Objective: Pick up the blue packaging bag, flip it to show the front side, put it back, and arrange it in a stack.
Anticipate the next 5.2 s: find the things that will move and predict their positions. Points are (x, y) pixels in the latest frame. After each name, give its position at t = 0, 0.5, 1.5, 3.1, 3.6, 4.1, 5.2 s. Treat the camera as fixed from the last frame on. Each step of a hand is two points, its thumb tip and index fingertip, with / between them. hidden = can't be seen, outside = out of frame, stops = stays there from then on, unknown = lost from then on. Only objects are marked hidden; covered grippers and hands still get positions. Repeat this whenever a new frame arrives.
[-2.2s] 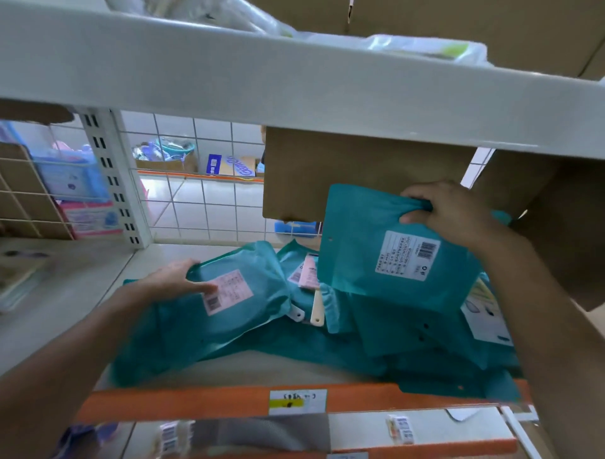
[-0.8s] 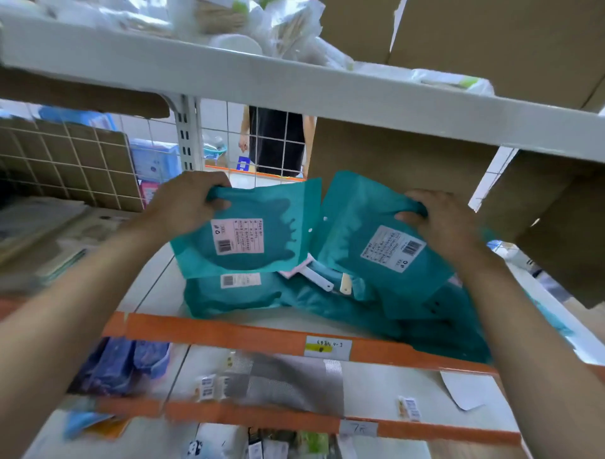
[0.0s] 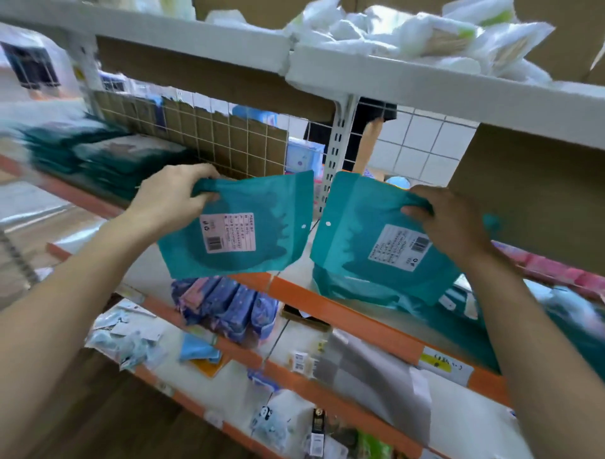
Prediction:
teal cartoon packaging bag: (238, 225) (100, 185) (49, 121) (72, 137) (50, 127) stops
teal cartoon packaging bag: (392, 238) (258, 194) (165, 135) (97, 132) (113, 144) (69, 107) (109, 116)
left hand: (216, 185)/(219, 171) (81, 147)/(90, 137) (42, 84)/(57, 81) (64, 120)/(67, 113) (50, 121)/(64, 101) (60, 92)/(70, 91) (87, 112)/(96, 108)
right hand: (401, 205)/(403, 193) (264, 157)/(271, 153) (165, 100)/(174, 103) (109, 102)/(117, 110) (129, 122)/(130, 126) (75, 83)/(95, 93) (110, 122)/(132, 128)

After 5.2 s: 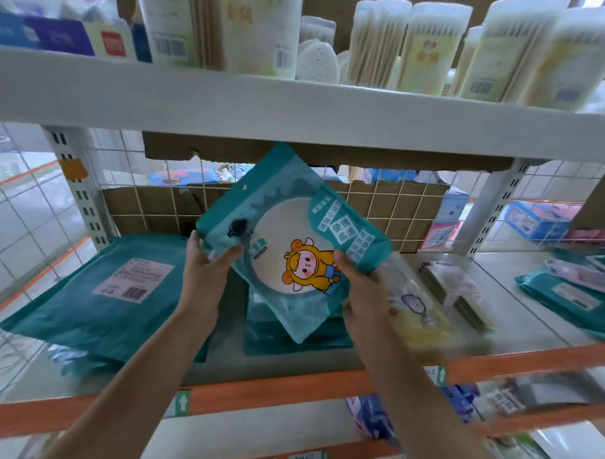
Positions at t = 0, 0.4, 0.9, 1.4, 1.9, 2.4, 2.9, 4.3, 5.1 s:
teal cartoon packaging bag: (112, 293) (112, 293) (112, 293) (112, 293) (112, 293) (112, 293) (112, 293) (96, 218) (107, 238)
teal cartoon packaging bag: (295, 241) (306, 255) (300, 269) (303, 271) (303, 270) (301, 275) stops
left hand: (242, 247)/(217, 230) (254, 259)/(253, 242) (254, 250)/(244, 236) (268, 255)/(263, 244) (279, 267)/(258, 242) (276, 257)/(264, 217) (171, 292)/(162, 247) outside/(3, 216) (18, 269)/(28, 257)
right hand: (329, 253)/(335, 246) (336, 273)/(349, 259) (339, 293)/(356, 271) (338, 300)/(357, 276) (341, 304)/(354, 281) (338, 285)/(355, 261) (270, 298)/(273, 253) (149, 251)/(187, 199) (167, 287)/(169, 276)

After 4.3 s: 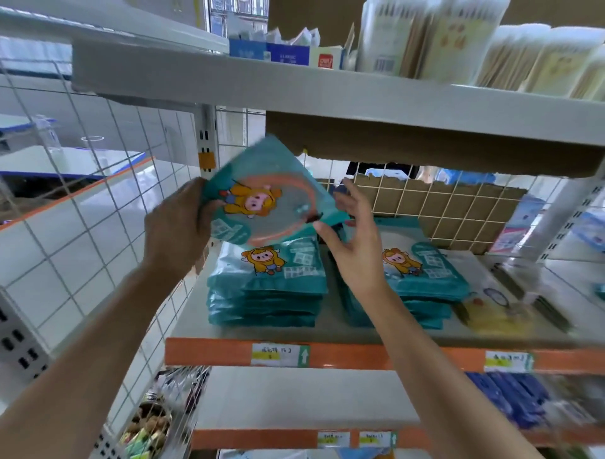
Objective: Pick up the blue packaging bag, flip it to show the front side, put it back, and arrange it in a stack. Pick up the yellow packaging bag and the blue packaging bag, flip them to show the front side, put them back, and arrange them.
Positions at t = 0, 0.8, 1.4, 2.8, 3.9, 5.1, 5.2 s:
teal cartoon packaging bag: (269, 194) (267, 212) (270, 256) (270, 248) (269, 250) hidden hidden
left hand: (219, 195)/(210, 188) (207, 231)/(215, 222) (201, 262)/(217, 240) (233, 263)/(227, 242) (342, 258)/(334, 208) outside/(600, 286) (603, 305)/(593, 276)
right hand: (313, 222)/(340, 183) (309, 255)/(315, 245) (332, 242)/(338, 233) (313, 241)/(315, 224) (400, 257)/(409, 226) outside outside

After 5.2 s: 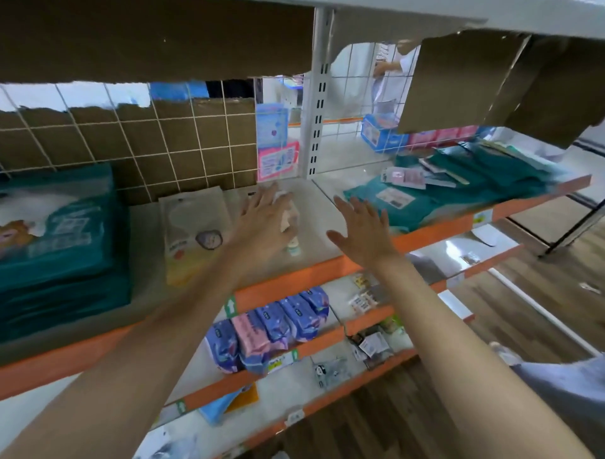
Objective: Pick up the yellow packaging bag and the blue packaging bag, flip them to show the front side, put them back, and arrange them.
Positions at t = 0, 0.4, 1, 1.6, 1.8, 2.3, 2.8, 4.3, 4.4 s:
yellow and white packaging bag: (515, 156) (515, 156) (515, 156) (515, 156) (515, 156) (515, 156) (515, 156) (542, 131) (542, 127)
left hand: (295, 223)/(292, 191) (319, 198)/(314, 168) (403, 201)/(392, 174) (424, 182)/(415, 158) (429, 182)/(420, 157) (456, 169)/(442, 149) (484, 160)/(469, 143) (500, 156)/(468, 149) (497, 157)/(463, 149)
right hand: (329, 227)/(337, 191) (347, 200)/(354, 169) (425, 200)/(425, 171) (445, 183)/(444, 159) (450, 178)/(450, 154) (472, 163)/(468, 141) (503, 146)/(497, 136) (539, 126)/(537, 121) (540, 124)/(540, 118)

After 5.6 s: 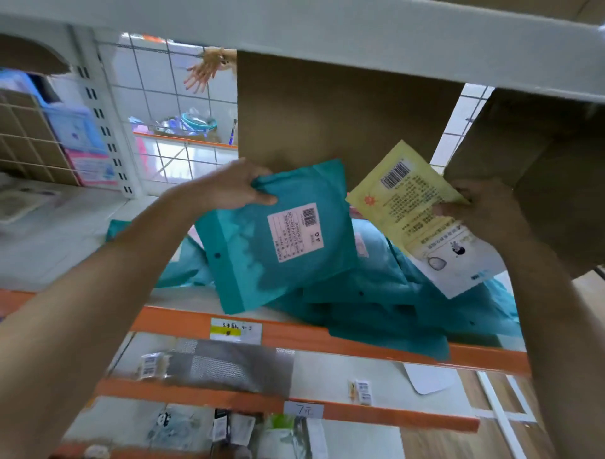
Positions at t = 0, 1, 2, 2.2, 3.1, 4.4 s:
teal cartoon packaging bag: (279, 237) outside outside outside outside outside
yellow and white packaging bag: (425, 218) (5, 203) outside outside outside outside
left hand: (273, 201)/(276, 196) outside outside outside outside outside
right hand: (433, 206)/(431, 197) (29, 183)/(26, 184) outside outside outside outside

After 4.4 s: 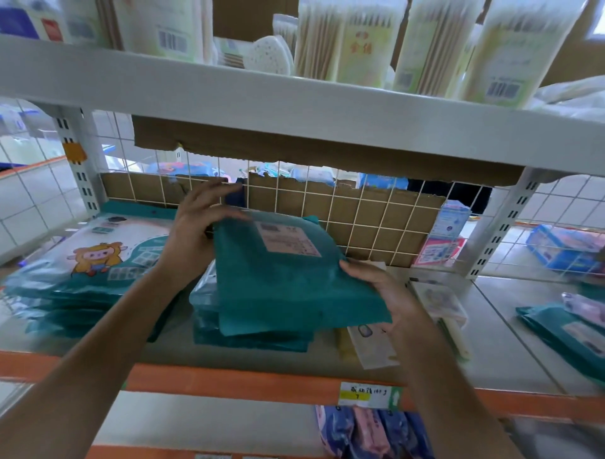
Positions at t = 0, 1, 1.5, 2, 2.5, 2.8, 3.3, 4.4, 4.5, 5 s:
teal cartoon packaging bag: (293, 274) (292, 233) (264, 254) (262, 264) (262, 264) (262, 264) (267, 265) stops
yellow and white packaging bag: (371, 331) (371, 331) (371, 331) (371, 331) (371, 331) (371, 331) (371, 331) (500, 330) (532, 331) outside
left hand: (248, 236)/(249, 208) (251, 228)/(244, 215) (229, 242)/(226, 232) (225, 244)/(222, 232) (230, 249)/(227, 231) (231, 249)/(222, 232) (271, 265)/(271, 232) (408, 329)/(390, 300) (424, 328)/(393, 298) (435, 284)/(408, 244)
right hand: (341, 266)/(328, 268) (312, 285)/(325, 254) (307, 286)/(316, 259) (305, 287)/(312, 264) (308, 288)/(319, 264) (308, 287)/(316, 267) (349, 303)/(367, 282) (406, 353)/(396, 340) (416, 337)/(406, 336) (480, 245)/(482, 253)

